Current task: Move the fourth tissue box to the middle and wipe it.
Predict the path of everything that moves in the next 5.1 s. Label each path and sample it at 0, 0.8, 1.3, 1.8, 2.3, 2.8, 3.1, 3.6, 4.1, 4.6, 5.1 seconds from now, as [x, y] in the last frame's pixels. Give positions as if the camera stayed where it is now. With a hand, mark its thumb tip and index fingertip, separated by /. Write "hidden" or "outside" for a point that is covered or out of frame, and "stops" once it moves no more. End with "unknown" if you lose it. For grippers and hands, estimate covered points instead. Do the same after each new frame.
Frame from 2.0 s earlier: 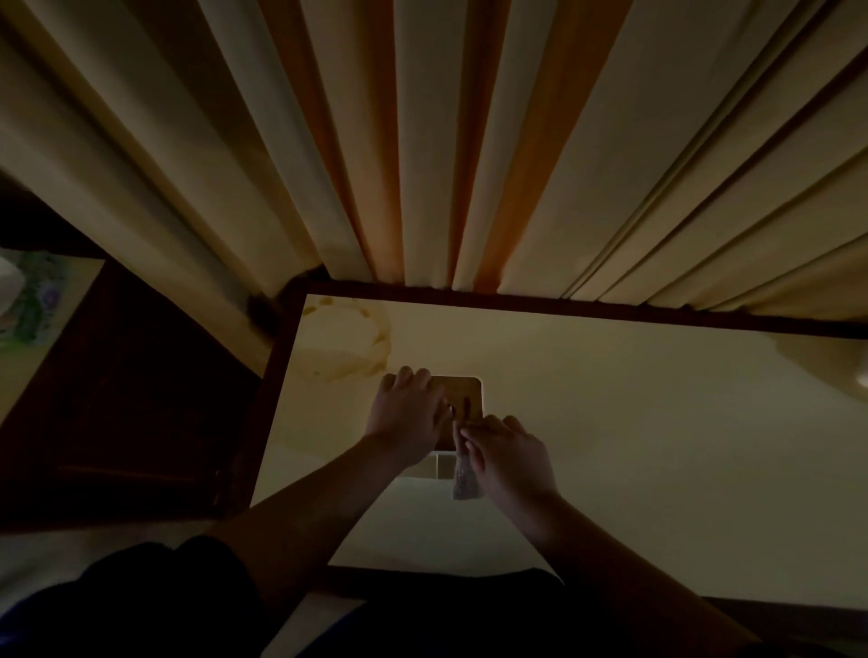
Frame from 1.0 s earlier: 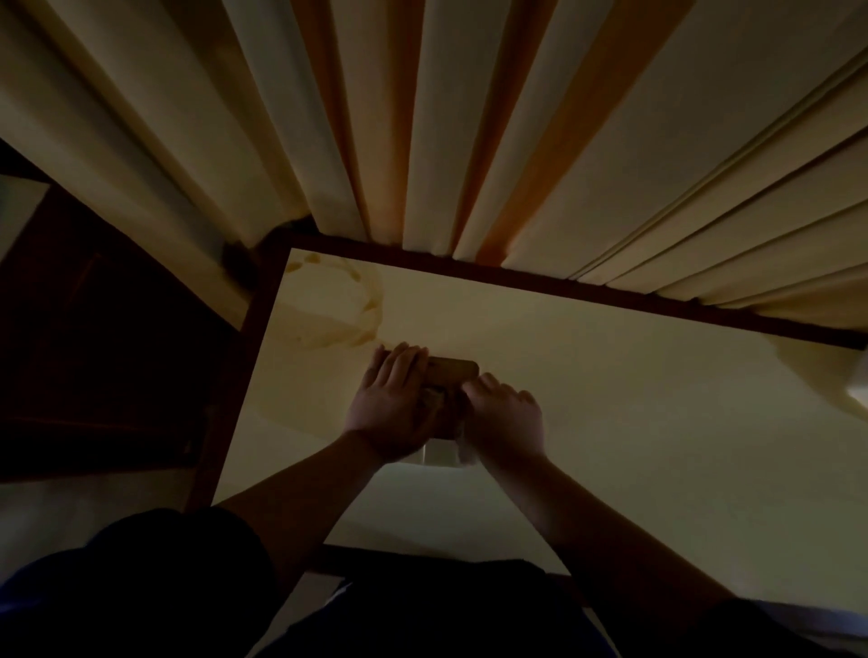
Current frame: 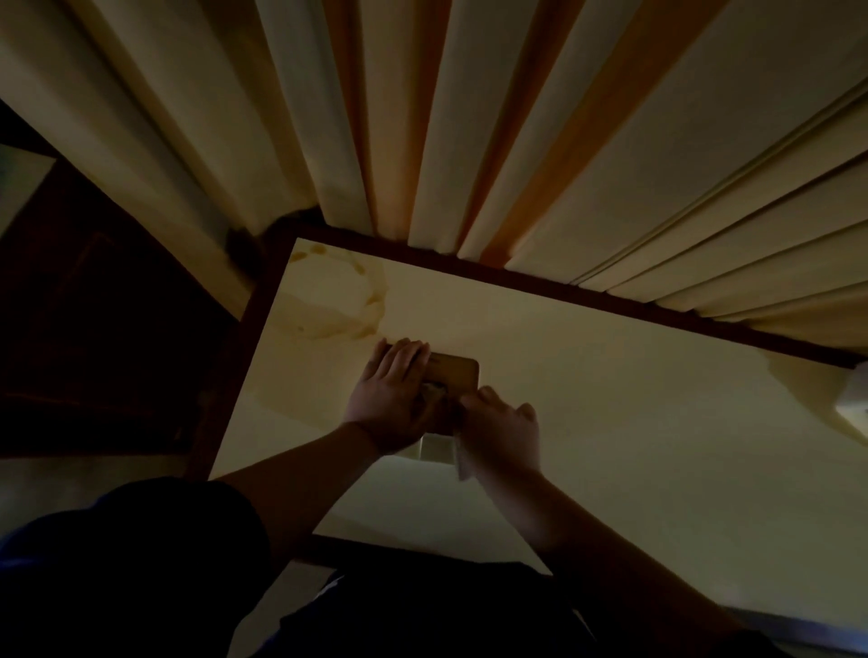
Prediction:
small grey wiping cloth: [462, 454] [459, 397] [454, 457] [462, 395] [456, 460] [463, 399] [463, 419] [459, 459] [456, 460] [478, 447] [481, 439]
left hand: [436, 389]/[422, 346] [434, 394]/[425, 349] [438, 398]/[421, 347] [435, 403]/[424, 349] [438, 399]/[421, 348] [435, 400]/[424, 351] [439, 394]/[422, 349] [448, 400]/[424, 348] [406, 432]/[439, 339] [424, 428]/[486, 339] [454, 388]/[422, 338]
right hand: [462, 451]/[464, 424] [468, 366]/[464, 367] [446, 417]/[468, 423] [469, 361]/[465, 361] [447, 422]/[465, 417] [468, 365]/[467, 361] [464, 394]/[462, 381] [449, 415]/[452, 400] [474, 446]/[474, 432] [485, 433]/[485, 421] [481, 473]/[472, 447]

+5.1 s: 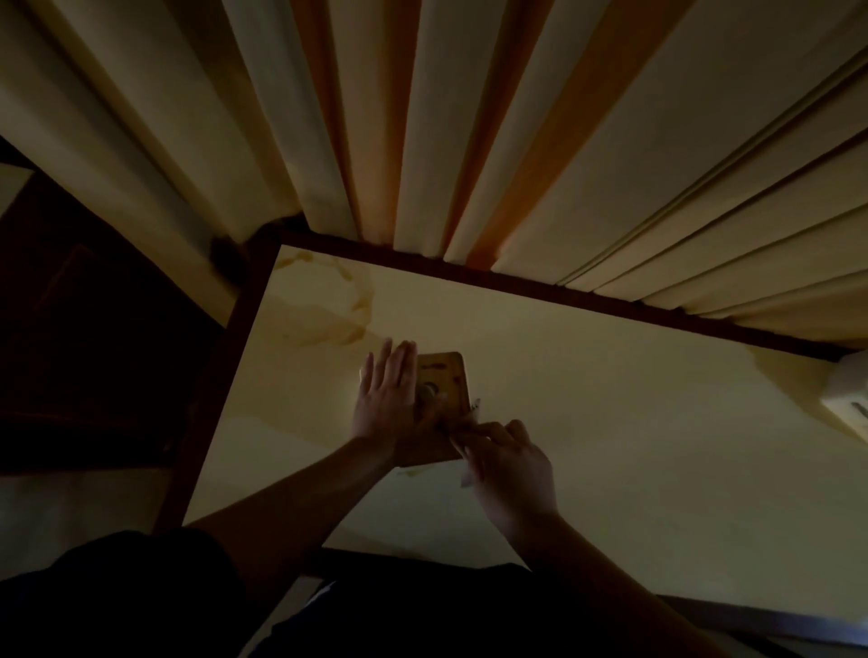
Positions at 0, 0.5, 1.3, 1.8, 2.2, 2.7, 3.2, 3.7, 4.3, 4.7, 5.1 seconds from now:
small grey wiping cloth: [469, 442] [449, 376] [469, 462] [456, 362] [471, 458] [451, 385] [471, 421] [468, 452] [469, 401] [465, 469] [448, 377]
left hand: [440, 392]/[408, 342] [438, 395]/[419, 351] [434, 393]/[416, 348] [433, 395]/[419, 353] [430, 390]/[414, 349] [431, 393]/[419, 356] [433, 391]/[416, 348] [432, 393]/[417, 349] [433, 390]/[416, 346] [431, 391]/[417, 348] [434, 392]/[420, 353]
right hand: [470, 477]/[460, 451] [456, 355]/[447, 353] [466, 441]/[471, 430] [455, 368]/[449, 359] [465, 456]/[479, 422] [466, 361]/[454, 365] [470, 458]/[469, 427] [462, 405]/[468, 415] [460, 429]/[461, 422] [458, 422]/[472, 427] [461, 354]/[453, 363]

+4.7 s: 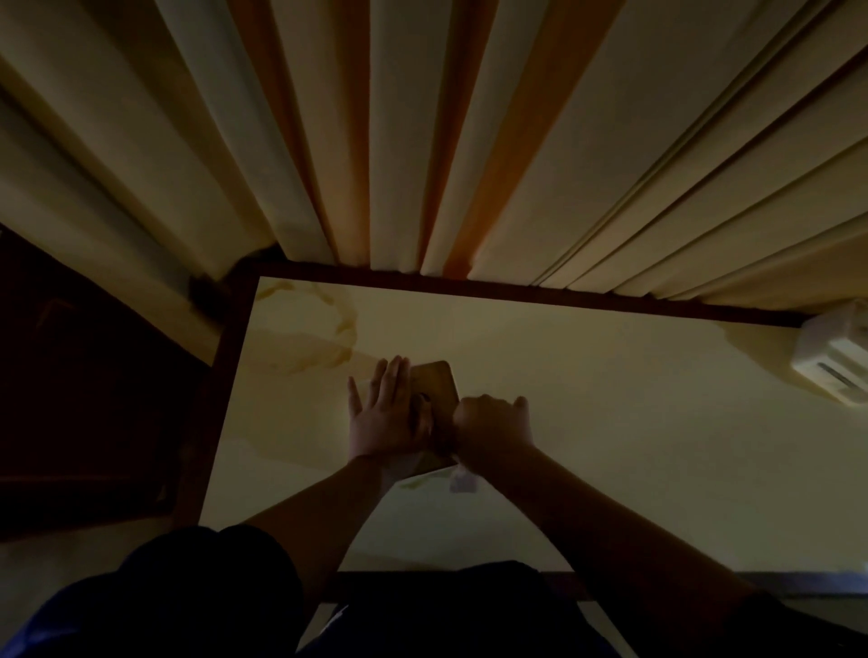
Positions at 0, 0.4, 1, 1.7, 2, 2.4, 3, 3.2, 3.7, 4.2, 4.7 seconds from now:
white tissue box with wooden lid: [416, 419] [415, 419] [413, 421] [405, 440] stops
small grey wiping cloth: [464, 473] [437, 386] [465, 465] [451, 486] [471, 446] [460, 466] [431, 392] [431, 391] [448, 458] [452, 469] [455, 481]
left hand: [422, 402]/[404, 362] [425, 403]/[408, 367] [419, 402]/[403, 366] [421, 424]/[432, 371] [426, 424]/[367, 402] [419, 433]/[387, 397] [426, 441]/[393, 399] [426, 441]/[392, 402] [419, 441]/[385, 408] [424, 438]/[391, 392] [420, 438]/[389, 391]
right hand: [452, 428]/[466, 431] [447, 363]/[441, 372] [459, 455]/[462, 438] [467, 462]/[456, 456] [472, 434]/[459, 429] [450, 431]/[447, 423] [422, 407]/[420, 406] [430, 412]/[422, 408] [456, 463]/[462, 461] [436, 409]/[427, 403] [451, 443]/[454, 444]

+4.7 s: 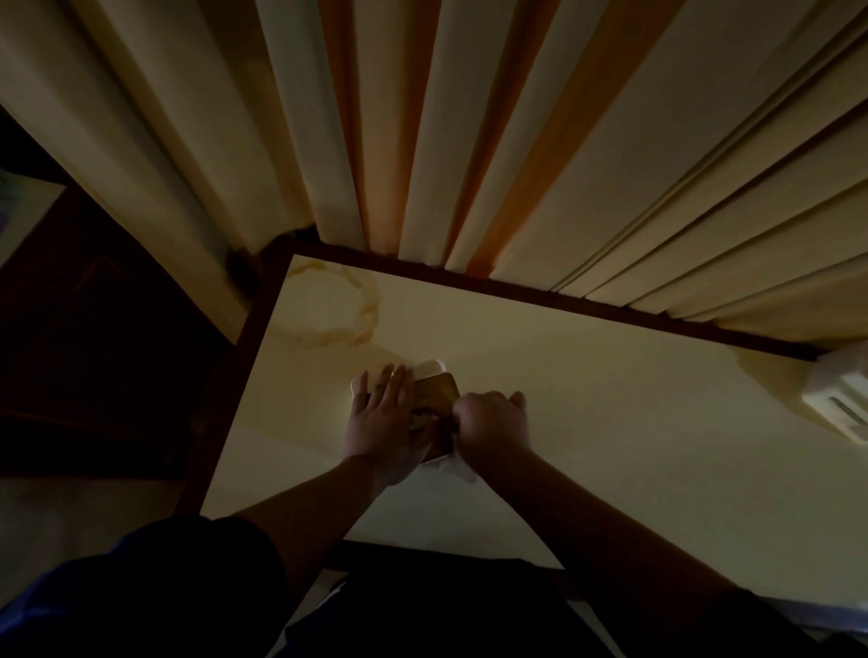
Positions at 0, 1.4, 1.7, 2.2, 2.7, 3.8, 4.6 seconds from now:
white tissue box with wooden lid: [415, 414] [421, 420] [419, 421] [417, 421] [418, 422] [431, 431] [431, 423]
small grey wiping cloth: [462, 461] [445, 407] [465, 479] [465, 441] [468, 465] [473, 457] [465, 451]
left hand: [433, 416]/[407, 371] [437, 424]/[416, 380] [433, 426]/[408, 392] [436, 426]/[419, 380] [435, 421]/[417, 380] [387, 463]/[467, 398] [427, 401]/[412, 369]
right hand: [462, 425]/[465, 426] [453, 390]/[449, 387] [465, 473]/[466, 446] [456, 404]/[461, 403] [470, 485]/[463, 445] [477, 442]/[468, 430] [457, 417]/[449, 414]

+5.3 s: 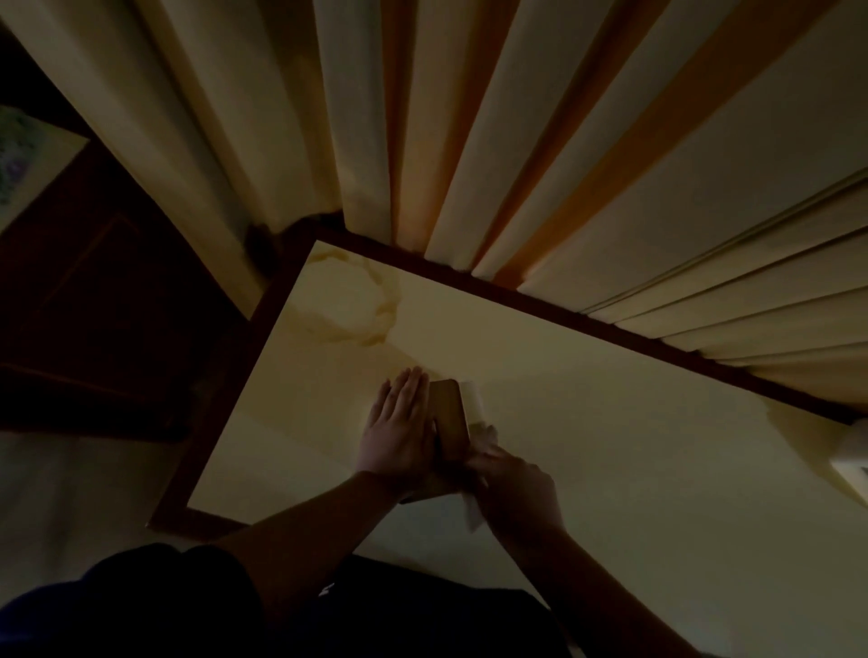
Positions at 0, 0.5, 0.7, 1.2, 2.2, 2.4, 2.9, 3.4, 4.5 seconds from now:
small grey wiping cloth: [475, 486] [460, 439] [453, 409] [479, 470] [477, 473] [464, 484] [472, 407] [466, 491] [474, 485]
right hand: [457, 469]/[464, 458] [460, 398]/[448, 395] [451, 394]/[440, 385] [458, 479]/[482, 464] [465, 476]/[471, 464] [471, 445]/[465, 450] [447, 444]/[451, 443] [467, 450]/[469, 453] [441, 500]/[467, 486]

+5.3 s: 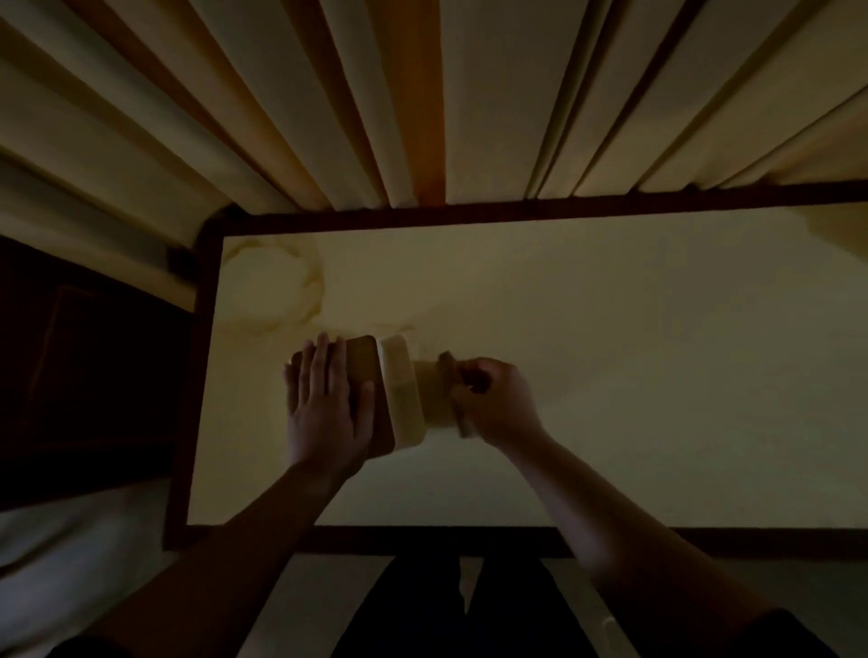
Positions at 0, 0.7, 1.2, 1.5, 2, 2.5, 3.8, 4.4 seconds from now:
small grey wiping cloth: [454, 395] [427, 389] [447, 382] [441, 379] [430, 354] [439, 391] [439, 374] [408, 342]
left hand: [365, 381]/[335, 341] [365, 383]/[333, 340] [391, 389]/[332, 339] stops
right hand: [446, 380]/[448, 383] [425, 389]/[415, 372] [415, 395]/[421, 354] [418, 384]/[421, 348] [409, 352]/[403, 320] [416, 389]/[413, 356] [417, 373]/[413, 340] [411, 337]/[414, 310]

